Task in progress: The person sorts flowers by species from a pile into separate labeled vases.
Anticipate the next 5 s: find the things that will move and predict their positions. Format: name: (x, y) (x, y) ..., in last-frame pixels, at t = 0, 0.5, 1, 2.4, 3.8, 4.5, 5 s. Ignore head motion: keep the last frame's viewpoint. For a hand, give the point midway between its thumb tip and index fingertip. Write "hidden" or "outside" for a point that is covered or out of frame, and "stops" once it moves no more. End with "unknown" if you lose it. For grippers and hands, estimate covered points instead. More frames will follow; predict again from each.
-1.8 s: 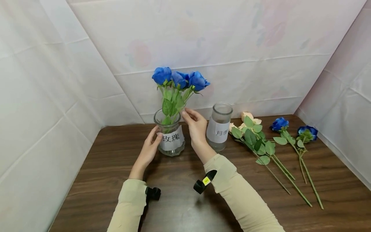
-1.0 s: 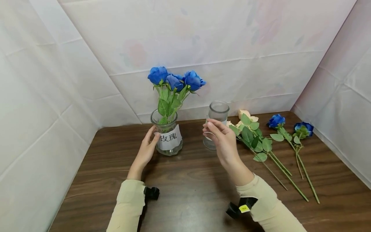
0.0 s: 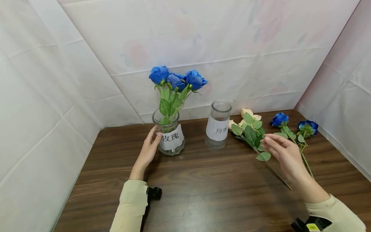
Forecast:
dark blue short-stemmed rose: (304, 137) (304, 137) (304, 137) (304, 137) (293, 131) (251, 108) (223, 80)
right hand: (261, 138) (286, 142) (303, 138) (298, 141) (289, 139) (239, 120) (211, 90)

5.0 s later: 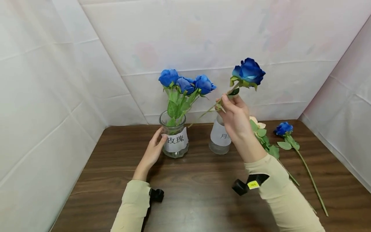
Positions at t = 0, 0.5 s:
dark blue short-stemmed rose: (238, 86) (224, 82)
right hand: (221, 95) (210, 88)

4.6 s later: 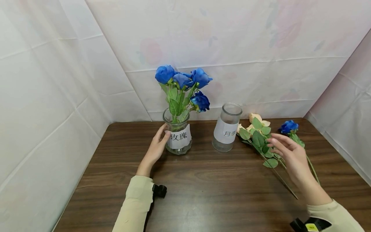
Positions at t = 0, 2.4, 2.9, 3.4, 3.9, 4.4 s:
blue long-stemmed rose: (300, 144) hidden hidden (338, 120) (320, 106) hidden

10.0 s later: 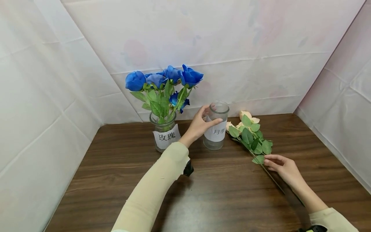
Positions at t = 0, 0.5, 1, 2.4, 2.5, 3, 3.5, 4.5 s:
peach rose with thin stem and dark leaves: (243, 144) (243, 144) (244, 147) (270, 96) (272, 88) (269, 63) (255, 68) (241, 81)
right hand: (260, 159) (255, 163) (252, 167) (254, 116) (254, 108) (247, 78) (236, 85) (225, 99)

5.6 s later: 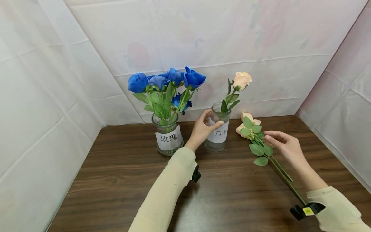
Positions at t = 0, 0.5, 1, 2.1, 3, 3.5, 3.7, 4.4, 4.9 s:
peach rose with thick stem and light leaves: (259, 137) (259, 137) (259, 137) (272, 120) (281, 92) (277, 72) (275, 68) (268, 71) (254, 76)
right hand: (260, 135) (274, 151) (270, 158) (274, 147) (258, 127) (253, 102) (249, 97) (237, 94) (227, 99)

